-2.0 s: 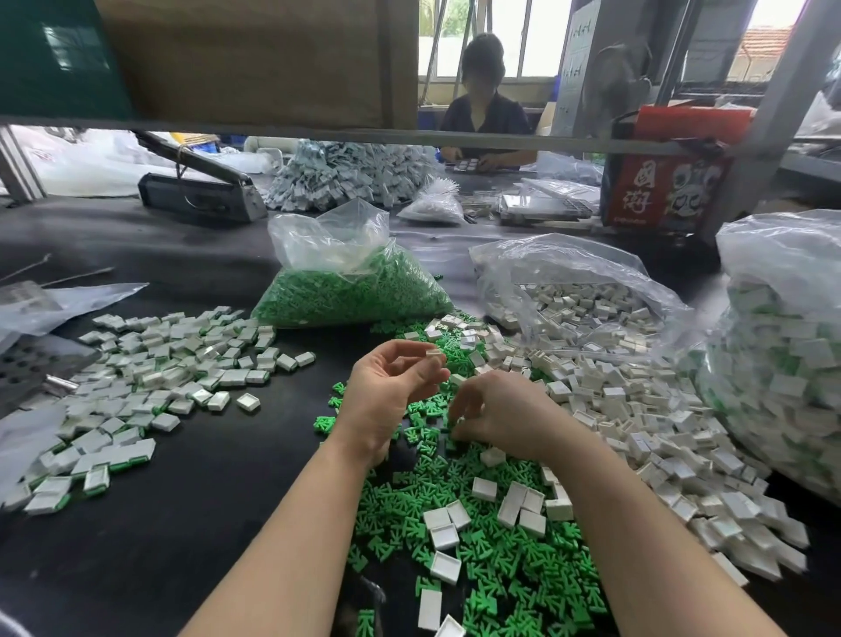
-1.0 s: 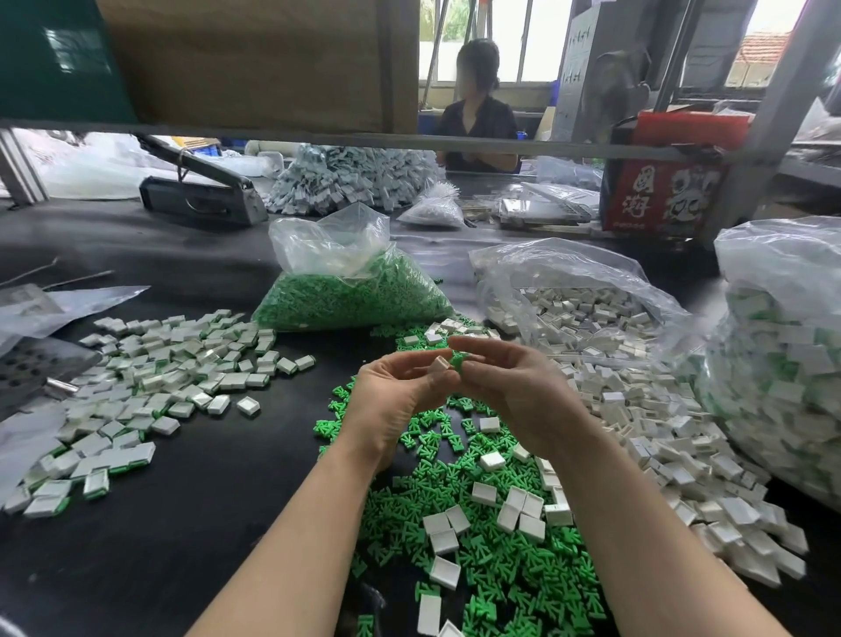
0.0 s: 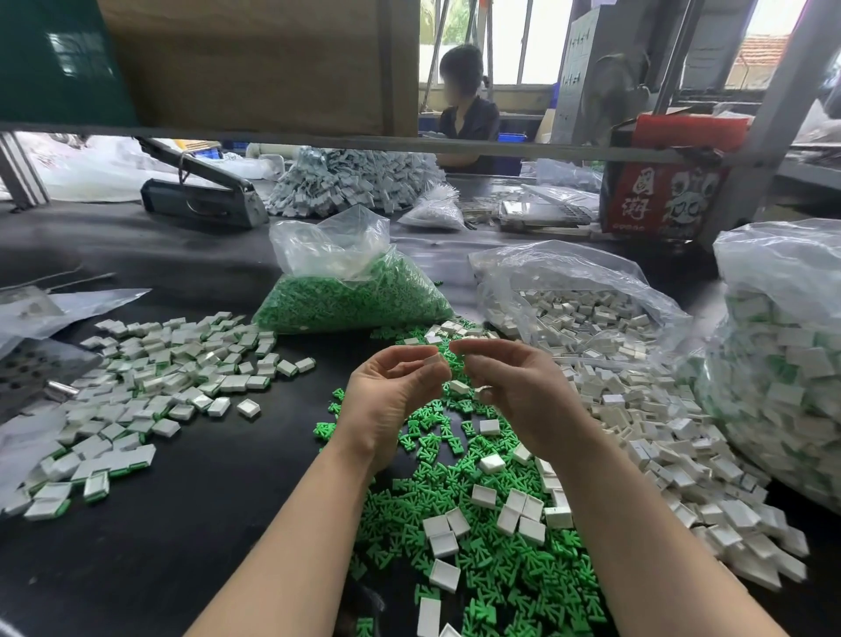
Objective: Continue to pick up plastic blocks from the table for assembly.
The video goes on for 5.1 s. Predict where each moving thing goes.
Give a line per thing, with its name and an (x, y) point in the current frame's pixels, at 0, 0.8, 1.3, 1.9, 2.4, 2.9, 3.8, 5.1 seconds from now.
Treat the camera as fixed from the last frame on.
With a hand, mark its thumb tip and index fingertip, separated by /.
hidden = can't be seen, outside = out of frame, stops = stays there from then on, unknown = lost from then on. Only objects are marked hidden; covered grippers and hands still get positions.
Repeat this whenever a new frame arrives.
white plastic block: (440, 357) (445, 366) (452, 379) (457, 387) hidden hidden hidden hidden
left hand: (446, 372)/(439, 354) (449, 370)/(443, 358) (452, 375)/(449, 410) (457, 385)/(461, 415) (463, 376)/(480, 400) (456, 356)/(469, 347) (454, 369)/(461, 374) (441, 358)/(450, 364)
right hand: (464, 363)/(452, 351) (453, 366)/(452, 361) (457, 374)/(452, 368) (460, 371)/(467, 413) (455, 367)/(459, 408) (482, 334)/(448, 393) (451, 356)/(427, 398) (467, 345)/(444, 396)

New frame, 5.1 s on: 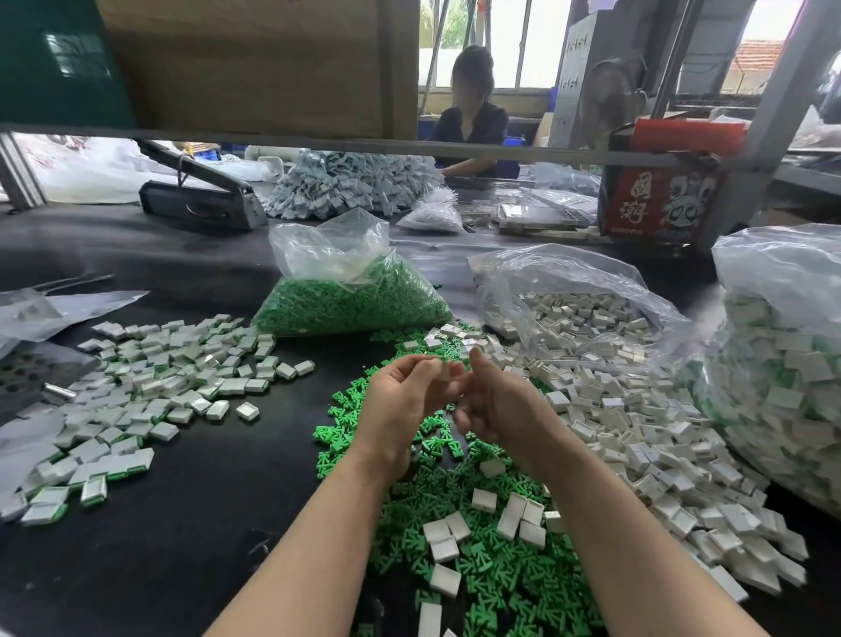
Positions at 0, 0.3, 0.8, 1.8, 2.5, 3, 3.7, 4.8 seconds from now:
white plastic block: (488, 430) (488, 430) (487, 429) hidden (419, 356) (418, 358) (438, 364) (438, 359)
left hand: (441, 361)/(450, 368) (315, 348)/(329, 349) (248, 359)/(277, 349) (406, 354)/(405, 342) (417, 362)/(420, 344) (418, 363)/(418, 347) (445, 373)/(442, 367) (446, 364)/(446, 353)
right hand: (467, 349)/(444, 400) (485, 376)/(489, 393) (482, 432)/(484, 426) (431, 425)/(426, 417) (434, 425)/(431, 397) (446, 409)/(442, 407) (462, 354)/(461, 353) (464, 359)/(463, 349)

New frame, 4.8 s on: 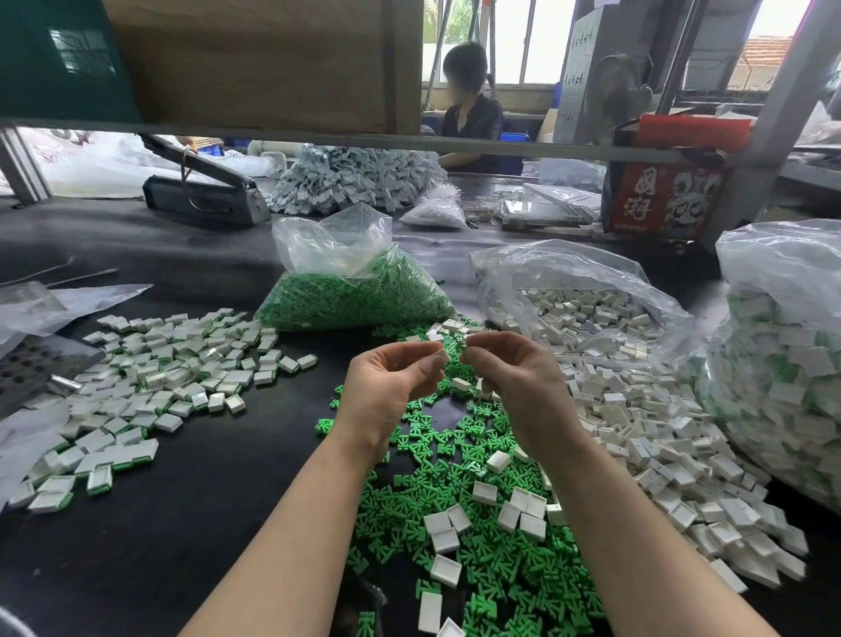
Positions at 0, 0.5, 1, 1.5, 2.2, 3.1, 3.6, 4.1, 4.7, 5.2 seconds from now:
white plastic block: (440, 352) (440, 360) hidden hidden (449, 384) hidden hidden hidden (461, 385) hidden
green plastic insert: (461, 349) (450, 361) (451, 371) (451, 378) (452, 379) hidden hidden hidden hidden hidden
left hand: (448, 357)/(448, 347) (446, 362)/(448, 353) (444, 371)/(444, 381) (445, 379)/(441, 402) (450, 385)/(451, 407) (460, 388)/(471, 402) (464, 388)/(471, 396) (460, 380)/(462, 406) (462, 381)/(466, 408) (458, 382)/(471, 402)
right hand: (465, 353)/(465, 343) (453, 366)/(451, 359) (457, 364)/(460, 388) (451, 371)/(458, 399) (453, 374)/(455, 407) (454, 377)/(457, 418) (458, 379)/(462, 419) (457, 374)/(462, 403) (463, 372)/(473, 399) (453, 371)/(457, 409)

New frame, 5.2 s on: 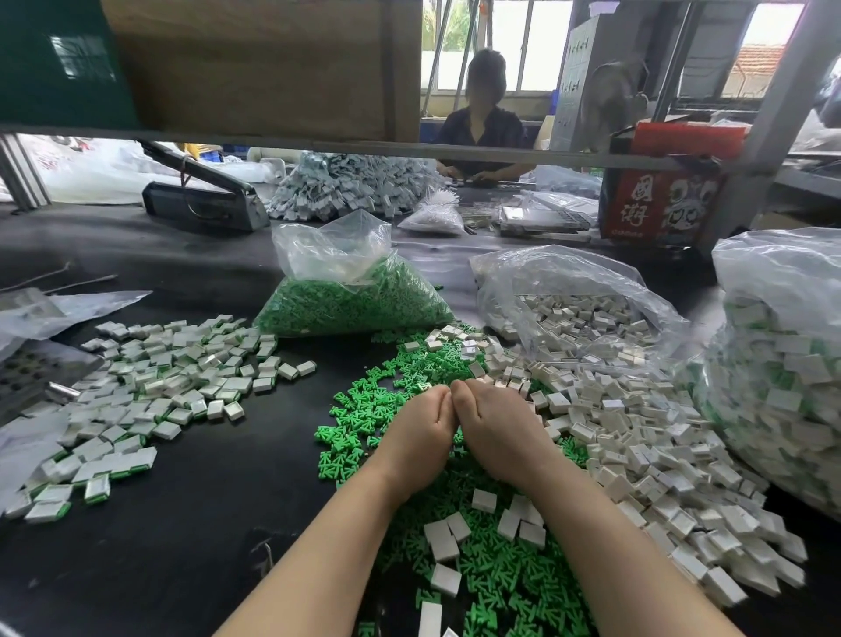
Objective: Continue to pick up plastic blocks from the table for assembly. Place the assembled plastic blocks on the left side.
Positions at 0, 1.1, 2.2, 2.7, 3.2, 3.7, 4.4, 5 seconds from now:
white plastic block: hidden hidden hidden hidden hidden hidden (443, 366) (426, 360)
left hand: (458, 389)/(471, 409) (472, 367)/(484, 358) (458, 378)/(474, 385) (424, 351)/(435, 349) (251, 379)/(265, 350) (289, 351)/(312, 336) (446, 367)/(443, 364) (449, 370)/(432, 348)
right hand: (453, 378)/(457, 416) (466, 351)/(434, 397) (452, 364)/(439, 405) (476, 350)/(460, 397) (528, 377)/(528, 379) (501, 400)/(512, 396) (447, 377)/(442, 370) (440, 406)/(447, 423)

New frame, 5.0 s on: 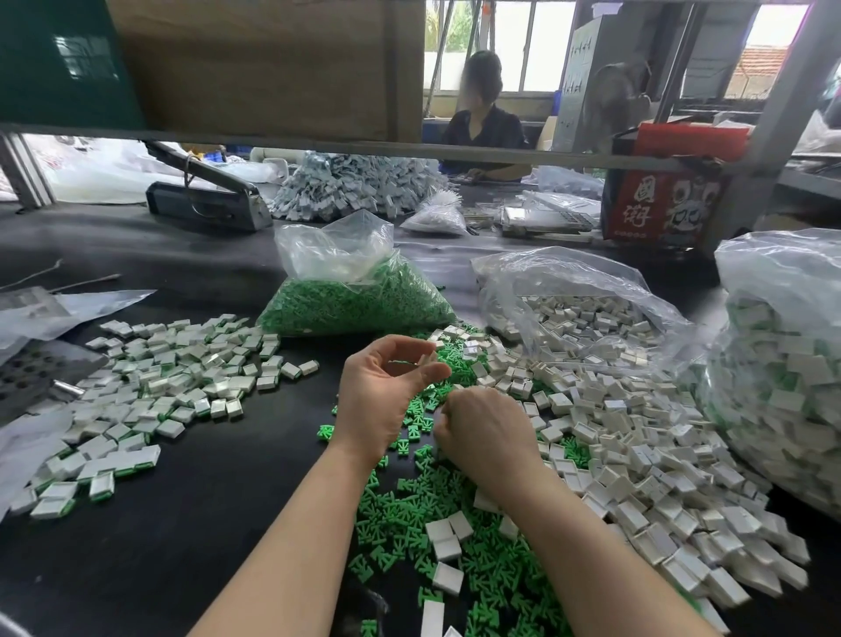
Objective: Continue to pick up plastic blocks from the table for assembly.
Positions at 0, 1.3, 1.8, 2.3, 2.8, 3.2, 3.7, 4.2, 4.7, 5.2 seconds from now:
white plastic block: (428, 360) (448, 355) (448, 359) hidden hidden hidden hidden hidden hidden hidden
green plastic insert: hidden (456, 347) (455, 355) (459, 374) (455, 375) hidden hidden hidden hidden hidden
left hand: (451, 369)/(435, 348) (448, 361)/(457, 348) (450, 362)/(457, 348) (451, 378)/(456, 407) (452, 384)/(453, 408) (455, 379)/(460, 403) (456, 384)/(456, 408) (454, 380)/(455, 407) (455, 387)/(462, 415) (457, 391)/(464, 408)
right hand: (442, 405)/(450, 423) (460, 354)/(461, 344) (456, 359)/(457, 349) (462, 367)/(463, 393) (459, 374)/(466, 403) (458, 371)/(464, 401) (459, 375)/(468, 401) (457, 371)/(461, 404) (447, 375)/(449, 416) (450, 383)/(457, 425)

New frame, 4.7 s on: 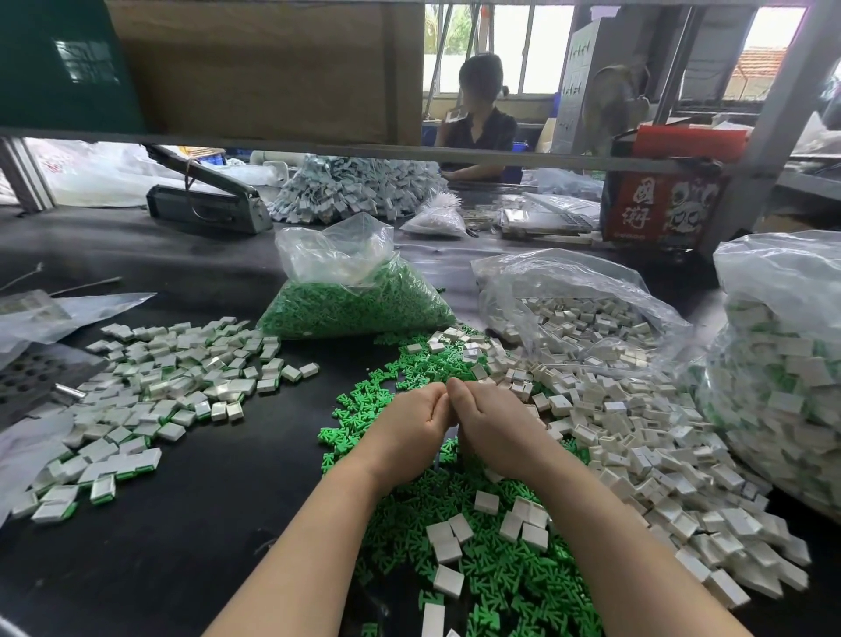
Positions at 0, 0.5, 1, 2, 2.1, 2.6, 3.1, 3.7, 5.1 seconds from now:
left hand: (455, 389)/(463, 418) (457, 393)/(464, 410) (458, 390)/(464, 415) (455, 390)/(464, 417) (459, 390)/(464, 421) (459, 388)/(484, 402) (465, 382)/(473, 409) (458, 370)/(468, 370) (460, 383)/(466, 390)
right hand: (447, 378)/(450, 419) (450, 386)/(457, 428) (460, 381)/(459, 420) (459, 381)/(470, 417) (461, 381)/(471, 422) (462, 379)/(460, 424) (468, 358)/(467, 420) (467, 351)/(438, 397) (449, 368)/(444, 411)

